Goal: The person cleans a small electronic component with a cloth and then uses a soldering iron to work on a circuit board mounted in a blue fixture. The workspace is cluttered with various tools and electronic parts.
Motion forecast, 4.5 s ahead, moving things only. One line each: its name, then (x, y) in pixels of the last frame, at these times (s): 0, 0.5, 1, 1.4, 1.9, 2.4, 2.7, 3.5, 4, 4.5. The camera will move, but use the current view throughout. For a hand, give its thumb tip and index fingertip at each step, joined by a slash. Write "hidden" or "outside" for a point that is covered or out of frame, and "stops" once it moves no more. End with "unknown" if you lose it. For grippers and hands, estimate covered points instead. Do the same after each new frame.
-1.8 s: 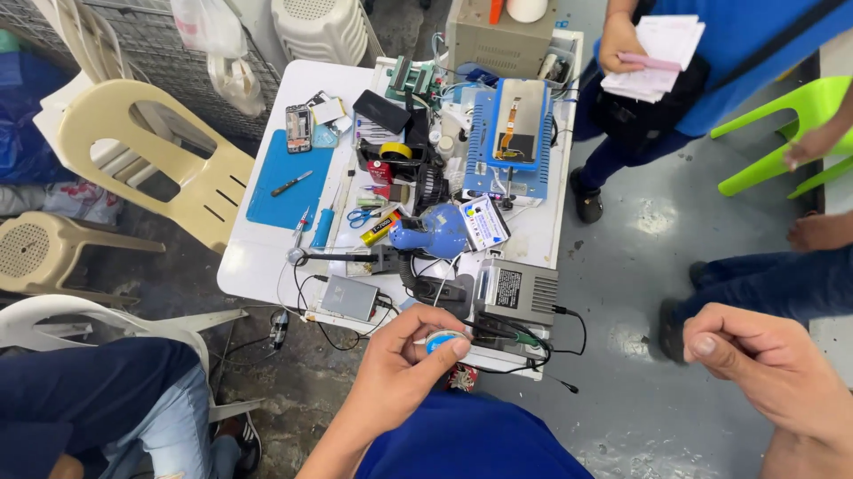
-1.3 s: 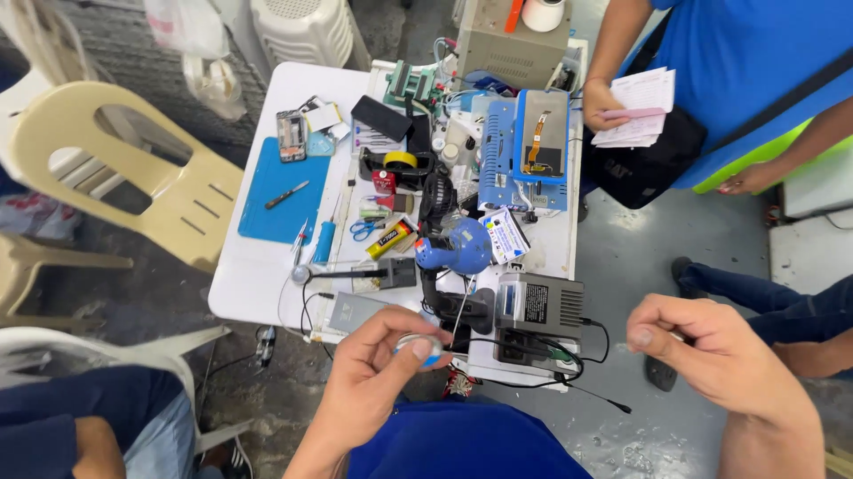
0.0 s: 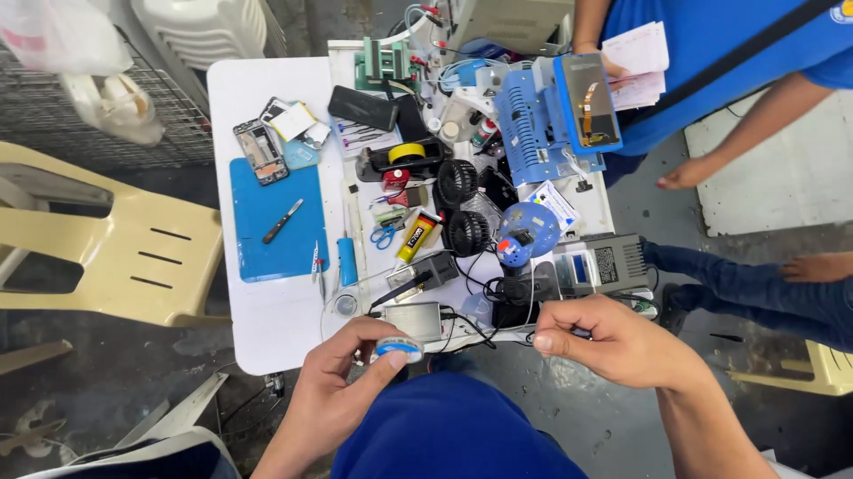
small blue and white wire spool: (397, 350) (435, 351) (463, 356) (471, 377) (418, 375) (394, 389) (385, 381) (351, 371) (351, 381) (351, 391)
left hand: (399, 351)/(407, 340) (454, 349)/(451, 339) (480, 355)/(480, 346) (482, 370)/(475, 359) (432, 365)/(431, 368) (390, 378)/(418, 359) (418, 366)/(423, 368) (365, 351)/(371, 365) (370, 363)/(380, 365) (343, 367)/(350, 379)
right hand: (538, 340)/(555, 356) (550, 351)/(562, 369) (526, 381)/(541, 395) (528, 388)/(533, 412) (487, 370)/(503, 386) (453, 366)/(459, 384) (453, 366)/(459, 382) (514, 398)/(514, 366) (389, 369)/(399, 382) (381, 367)/(392, 384)

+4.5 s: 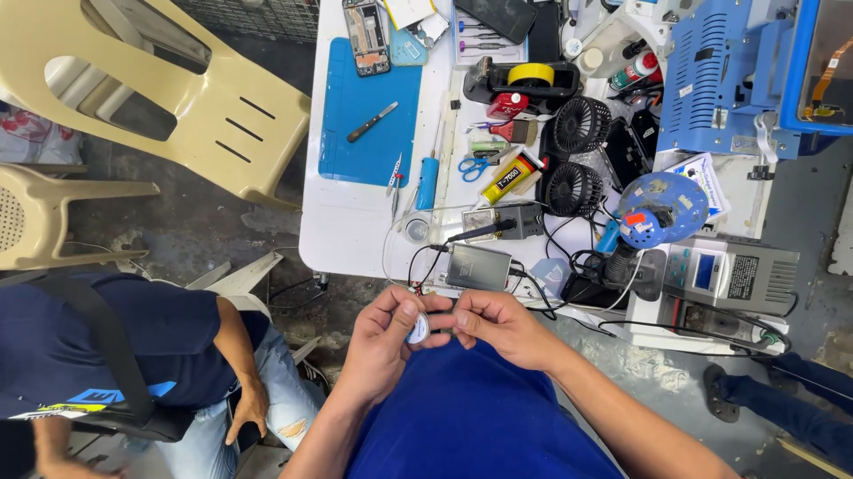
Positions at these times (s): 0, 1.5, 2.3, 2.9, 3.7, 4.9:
small blue and white wire spool: (417, 329) (371, 295) (375, 303) (404, 327) (456, 363) (468, 379)
small beige cloth: hidden (498, 157) (440, 255) (442, 326) (498, 353) (526, 358)
left hand: (415, 302)/(419, 316) (365, 270)/(373, 282) (367, 276)/(373, 286) (399, 300)/(403, 311) (455, 337)/(458, 347) (461, 351)/(468, 358)
right hand: (456, 315)/(461, 335) (506, 154)/(504, 160) (458, 237)/(446, 239) (441, 322)/(428, 301) (527, 374)/(501, 336) (542, 376)/(537, 345)

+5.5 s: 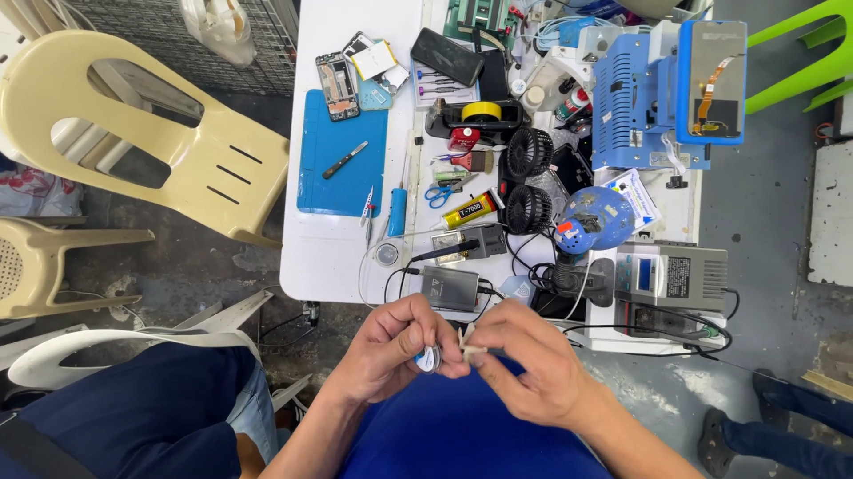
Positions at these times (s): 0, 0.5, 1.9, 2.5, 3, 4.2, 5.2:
small blue and white wire spool: (428, 357) (505, 309) (570, 293) (621, 343) (589, 350) (559, 334) (553, 340)
small beige cloth: (469, 347) (575, 323) (654, 322) (650, 307) (662, 305) (652, 311) (643, 306)
left hand: (425, 331)/(435, 343) (531, 297)/(536, 311) (612, 286)/(609, 303) (648, 330)/(635, 353) (582, 320)/(582, 340) (598, 337)/(608, 348) (567, 310)/(593, 290)
right hand: (477, 354)/(472, 345) (587, 326)/(570, 326) (672, 323)/(650, 325) (673, 311)/(653, 270) (693, 310)/(686, 289) (687, 298)/(663, 284) (678, 304)/(658, 288)

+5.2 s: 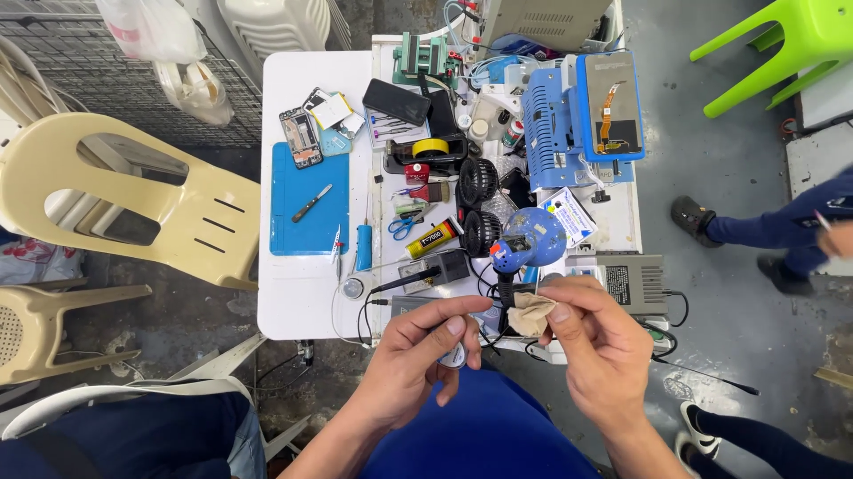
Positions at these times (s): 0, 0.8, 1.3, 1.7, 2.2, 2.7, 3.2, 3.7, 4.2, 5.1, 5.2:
small blue and white wire spool: (452, 354) hidden hidden hidden hidden hidden (461, 331) (478, 319) (481, 323) (488, 328) (489, 329)
small beige cloth: (529, 314) (488, 323) (491, 317) (480, 303) (480, 319) (491, 314) (500, 312) (513, 305) (516, 323) (530, 295) (520, 287)
left hand: (461, 325)/(489, 304) (444, 326)/(467, 289) (465, 345)/(487, 304) (457, 336)/(478, 292) (441, 316)/(464, 273) (486, 328)/(476, 263) (498, 337)/(489, 274) (509, 314)/(502, 317) (506, 323)/(514, 316) (513, 331)/(509, 317) (508, 330)/(500, 325)
right hand: (556, 310)/(542, 296) (503, 307)/(481, 296) (507, 305)/(484, 293) (495, 303)/(475, 295) (495, 307)/(480, 298) (508, 314)/(499, 325) (517, 317)/(514, 321) (524, 306)/(514, 289) (521, 314)/(510, 277) (542, 291)/(534, 289) (539, 285)/(531, 280)

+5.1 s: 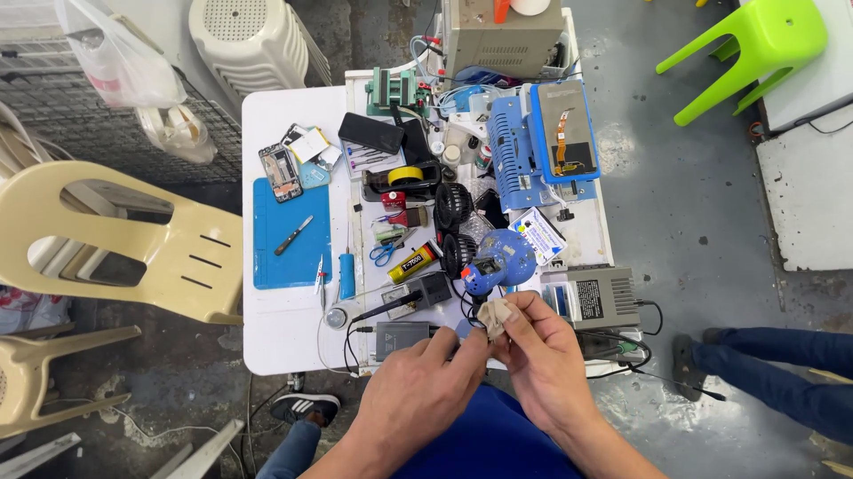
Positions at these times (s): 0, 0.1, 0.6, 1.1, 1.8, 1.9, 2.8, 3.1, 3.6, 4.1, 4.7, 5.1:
small blue and white wire spool: (454, 353) (455, 353) (460, 355) (458, 347) (484, 353) (489, 353) (587, 387) hidden hidden hidden (564, 377) (531, 369)
small beige cloth: (494, 317) (485, 309) (489, 341) (493, 378) (552, 339) (564, 338) (625, 338) (624, 365) (720, 393) (662, 386) (626, 408) (598, 385)
left hand: (479, 353)/(474, 340) (475, 352)/(468, 348) (474, 365)/(460, 344) (488, 355)/(491, 351) (510, 359)/(494, 332) (508, 354)/(508, 337) (636, 392)/(637, 375) (650, 391)/(656, 379) (695, 416)/(708, 409) (651, 409)/(630, 398) (608, 374)/(593, 383) (568, 362)/(561, 370)
right hand: (505, 312)/(498, 311) (503, 306)/(496, 301) (497, 344)/(483, 344) (498, 371)/(495, 379) (554, 338)/(552, 336) (567, 339)/(563, 325) (632, 341)/(627, 338) (637, 368)/(631, 368) (736, 395)/(723, 388) (673, 386)/(659, 378) (637, 403)/(622, 400) (588, 407)/(563, 374)

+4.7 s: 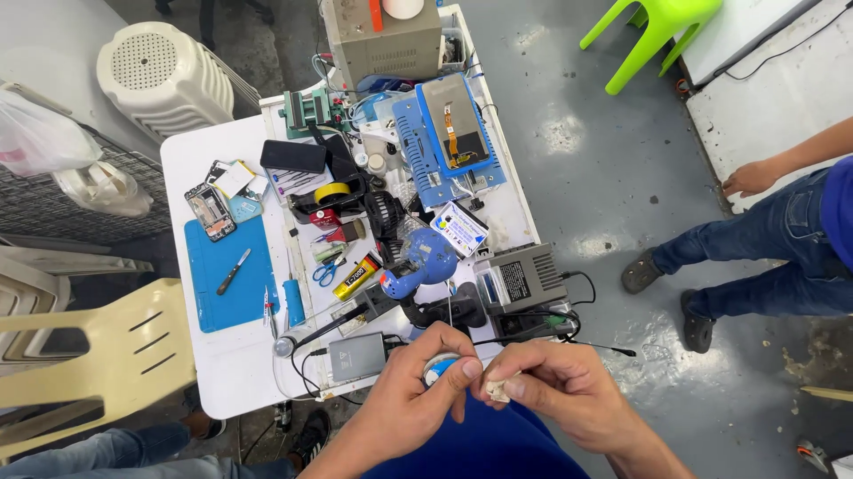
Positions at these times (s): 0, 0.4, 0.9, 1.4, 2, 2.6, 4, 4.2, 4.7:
small blue and white wire spool: (441, 370) (418, 367) (406, 359) (488, 336) (605, 302) (495, 260) (392, 120) (382, 118) (390, 109)
small beige cloth: (497, 390) (477, 371) (452, 362) hidden hidden (579, 190) hidden hidden (478, 39)
left hand: (478, 359)/(474, 370) (448, 354)/(452, 362) (431, 356)/(433, 354) (516, 320)/(532, 328) (609, 291)/(615, 284) (497, 237)/(509, 250) (384, 116)/(398, 101) (386, 104)/(398, 102) (395, 104)/(398, 101)
right hand: (508, 383)/(493, 382) (463, 396)/(448, 367) (448, 364)/(445, 355) (589, 362)/(558, 350) (726, 254)/(722, 270) (582, 184)/(572, 204) (467, 39)/(463, 59) (470, 38)/(463, 51) (476, 42)/(469, 54)

